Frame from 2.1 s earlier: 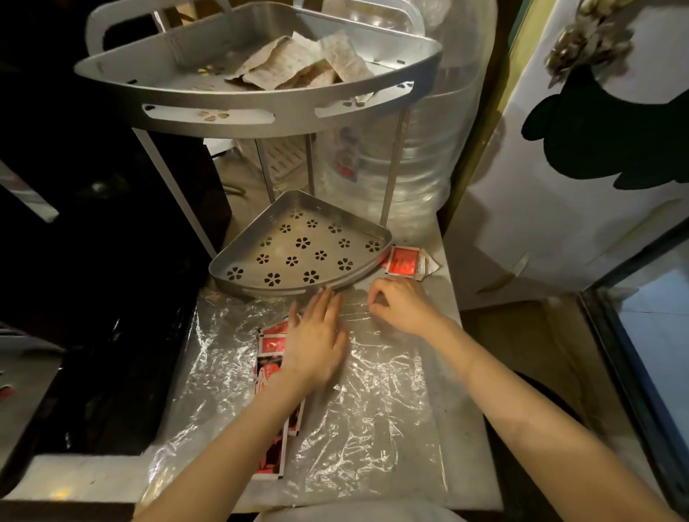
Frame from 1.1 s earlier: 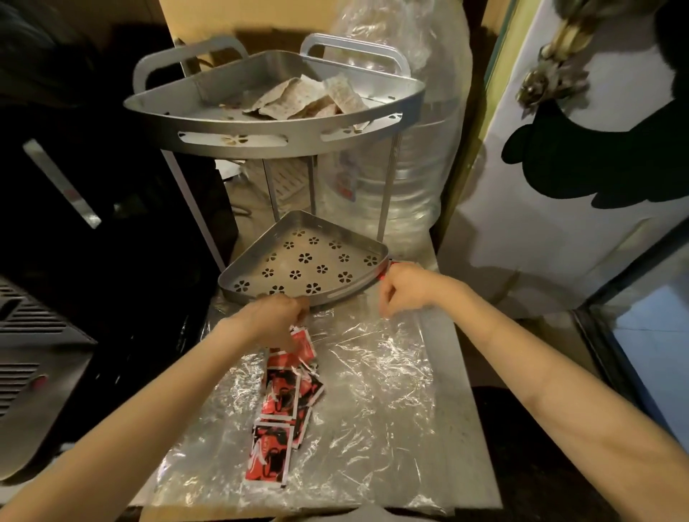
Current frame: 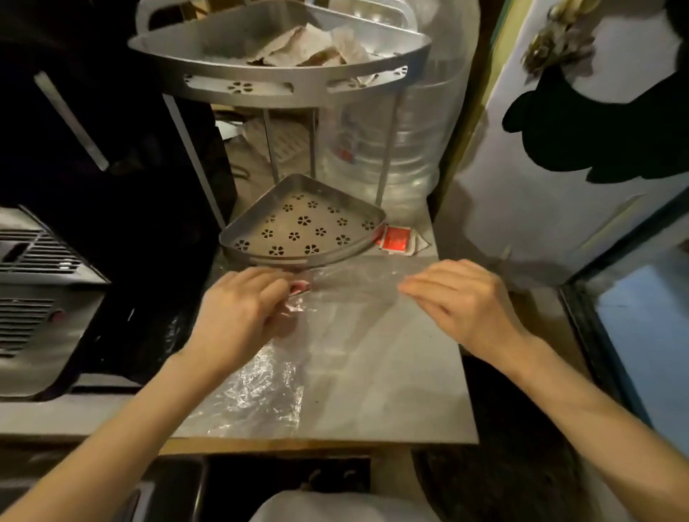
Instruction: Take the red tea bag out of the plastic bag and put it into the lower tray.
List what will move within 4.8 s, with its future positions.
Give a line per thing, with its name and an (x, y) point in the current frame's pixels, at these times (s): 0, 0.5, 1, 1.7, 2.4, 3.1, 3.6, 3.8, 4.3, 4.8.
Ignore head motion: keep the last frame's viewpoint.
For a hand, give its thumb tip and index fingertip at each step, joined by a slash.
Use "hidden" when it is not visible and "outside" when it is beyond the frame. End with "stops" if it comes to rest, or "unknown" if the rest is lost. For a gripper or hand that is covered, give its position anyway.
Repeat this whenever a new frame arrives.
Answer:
clear plastic bag: (318, 339) (314, 349) (331, 360) (325, 354) (327, 350) (347, 356) (347, 354) (340, 346) (325, 353) (310, 368)
bunch of red tea bags: (293, 296) (284, 317) (282, 326) (277, 320) (278, 316) (275, 317) (279, 317) (282, 322) (286, 330) (282, 331)
left hand: (295, 295)/(284, 303) (279, 412)/(297, 383) (340, 321)/(338, 308) (351, 299)/(339, 267) (351, 291)/(340, 261) (356, 306)/(350, 269) (359, 310)/(353, 272) (359, 302)/(349, 267) (290, 320)/(265, 279) (288, 360)/(255, 354)
right hand: (413, 288)/(402, 283) (396, 410)/(389, 409) (374, 329)/(363, 316) (357, 277)/(351, 264) (378, 260)/(376, 258) (481, 241)/(443, 255) (455, 306)/(456, 301) (458, 302)/(465, 293) (327, 286)/(318, 262) (286, 314)/(277, 278)

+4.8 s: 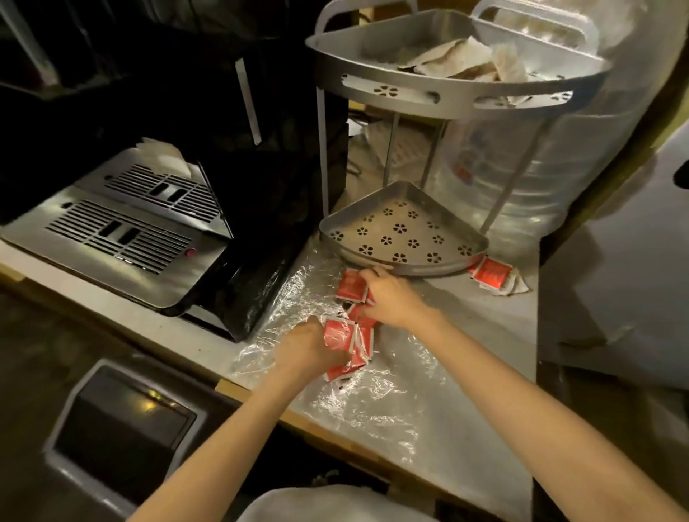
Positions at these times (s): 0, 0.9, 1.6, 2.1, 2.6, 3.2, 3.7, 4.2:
clear plastic bag: (366, 371) (371, 358) (392, 335) (411, 335) (429, 255) (415, 211) (410, 221) (418, 197)
bunch of red tea bags: (351, 326) (383, 304) (425, 278) (444, 275) (459, 193) (438, 175) (420, 204) (419, 226)
left hand: (348, 355)/(321, 338) (367, 330)/(371, 316) (395, 222)/(410, 261) (427, 271)/(414, 270) (438, 187)/(431, 169) (420, 182)/(413, 143) (400, 199)/(397, 181) (384, 171)/(404, 144)
right hand: (359, 312)/(360, 275) (401, 299)/(402, 287) (440, 284)/(442, 276) (467, 268)/(458, 261) (480, 216)/(482, 187) (465, 197)/(467, 156) (441, 215)/(442, 194) (456, 194)/(457, 186)

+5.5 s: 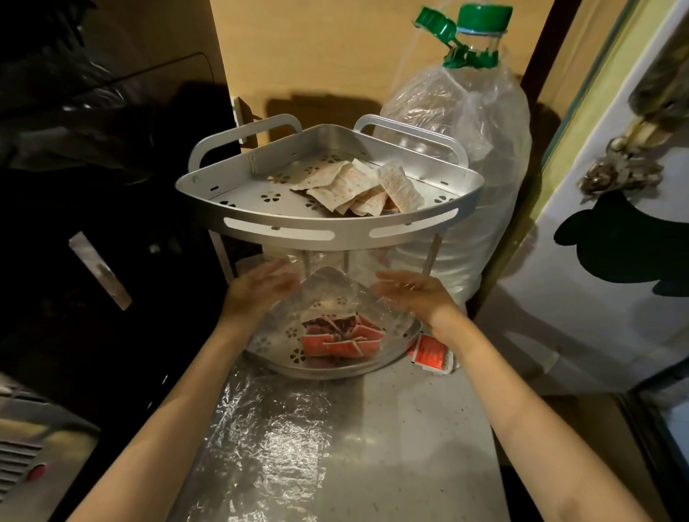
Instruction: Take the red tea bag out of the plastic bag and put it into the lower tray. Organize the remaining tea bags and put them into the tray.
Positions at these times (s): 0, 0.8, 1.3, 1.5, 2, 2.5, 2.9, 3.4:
clear plastic bag: (336, 301) (334, 306) (335, 283) (331, 282) (338, 288) (386, 325) (466, 435) (462, 494)
left hand: (297, 276)/(294, 261) (286, 331)/(285, 324) (279, 272)/(273, 266) (274, 263)/(264, 246) (254, 278)/(267, 266) (265, 283)/(291, 257) (368, 393)/(347, 291) (368, 393)/(367, 334)
right hand: (377, 293)/(375, 275) (383, 313)/(375, 307) (398, 280)/(391, 266) (401, 266)/(391, 259) (427, 253)/(423, 251) (513, 275)/(504, 280) (601, 360)/(573, 363) (600, 458)/(616, 406)

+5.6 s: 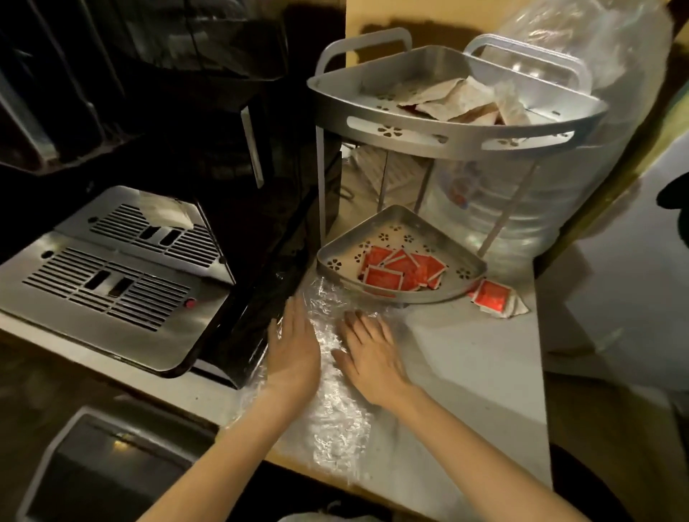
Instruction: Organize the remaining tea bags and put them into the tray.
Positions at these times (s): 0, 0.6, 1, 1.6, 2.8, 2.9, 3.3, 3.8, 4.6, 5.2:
clear plastic bag: (328, 382) (338, 385) (353, 376) (364, 308) stops
red tea bag: (492, 296) (492, 296) (492, 296) (492, 296) (473, 321) (474, 316) (437, 256) (403, 242) stops
red tea bag: hidden hidden hidden hidden (477, 318) (479, 317) (485, 271) (425, 247) stops
white paper tea bag: (510, 305) (510, 305) (510, 305) (510, 305) (510, 305) (510, 305) (510, 305) (510, 305) (508, 320) (501, 319)
white paper tea bag: (521, 307) (521, 307) (521, 307) (521, 307) (521, 307) (521, 307) (521, 307) (521, 307) (520, 304) (512, 321)
left hand: (304, 339)/(301, 295) (346, 342)/(336, 307) (356, 348)/(339, 309) (487, 323)/(494, 299) (475, 333)/(480, 318) (479, 329)/(477, 319) (445, 264)/(444, 251) (411, 241)/(409, 242) (500, 325)/(505, 292) (495, 318)/(504, 296)
right hand: (335, 343)/(344, 332) (346, 345)/(341, 311) (392, 335)/(380, 327) (510, 297)/(516, 280) (473, 296)/(477, 293) (473, 295)/(477, 294) (487, 246)/(491, 241) (435, 245)/(431, 245) (521, 307)/(527, 285) (508, 314)/(505, 317)

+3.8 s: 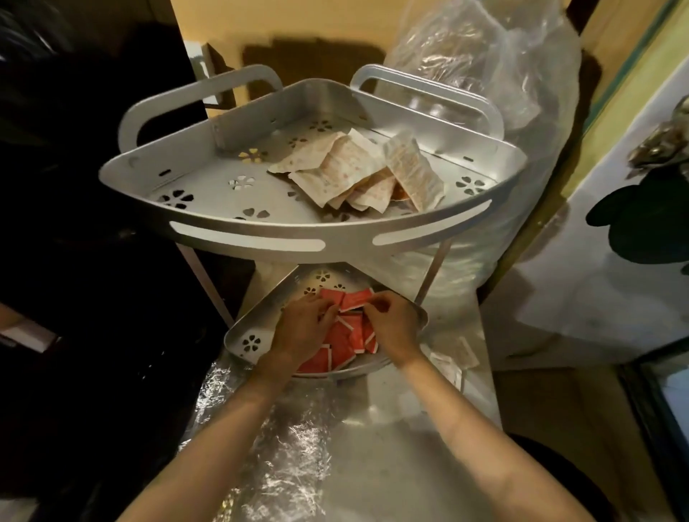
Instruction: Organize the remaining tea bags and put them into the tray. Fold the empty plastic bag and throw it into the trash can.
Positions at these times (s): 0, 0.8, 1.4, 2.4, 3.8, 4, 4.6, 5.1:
clear plastic bag: (274, 452) (274, 452) (274, 452) (274, 452) outside outside outside outside
white paper tea bag: (446, 370) (459, 384) (452, 381) (249, 91) (307, 185) stops
white paper tea bag: (463, 352) (469, 353) (465, 374) (385, 113) (355, 159) stops
left hand: (337, 303)/(337, 300) (451, 387)/(451, 342) (445, 379)/(450, 348) (285, 86)/(293, 63) (234, 466)/(218, 411) (232, 498)/(213, 440) (245, 493)/(227, 442) (253, 502)/(232, 473)
right hand: (366, 300)/(363, 299) (470, 358)/(473, 327) (458, 366)/(455, 371) (387, 91)/(377, 72) (318, 449)/(347, 409) (318, 470)/(341, 448) (293, 483)/(305, 477) (321, 496)/(343, 465)

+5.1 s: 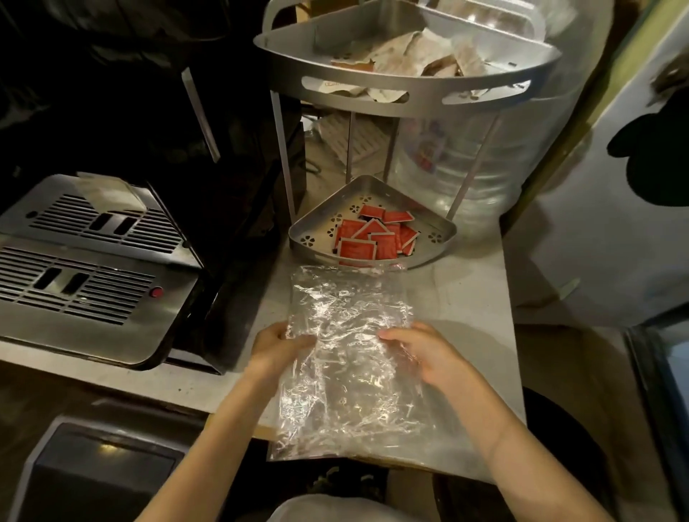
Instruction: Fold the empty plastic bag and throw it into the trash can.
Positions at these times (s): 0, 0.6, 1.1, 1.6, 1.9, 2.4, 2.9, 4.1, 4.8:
clear plastic bag: (350, 361) (383, 315) (386, 325) (381, 349) (358, 329) (332, 378) outside outside outside
black trash can swing lid: (97, 474) (97, 474) (97, 474) (97, 474) (97, 474) (97, 474) (97, 474) (74, 477) (34, 495)
left hand: (316, 338)/(296, 326) (336, 306)/(345, 285) (341, 305)/(342, 295) (330, 295)/(347, 309) (330, 270)/(361, 261) (321, 370)/(287, 318) outside/(41, 486) (80, 515)/(99, 491) (82, 517)/(98, 498)
right hand: (370, 332)/(382, 329) (425, 309)/(423, 293) (438, 292)/(435, 289) (394, 325)/(380, 284) (383, 323)/(394, 317) (332, 345)/(328, 342) (119, 493)/(102, 470) outside/(112, 503) (119, 520)/(123, 496)

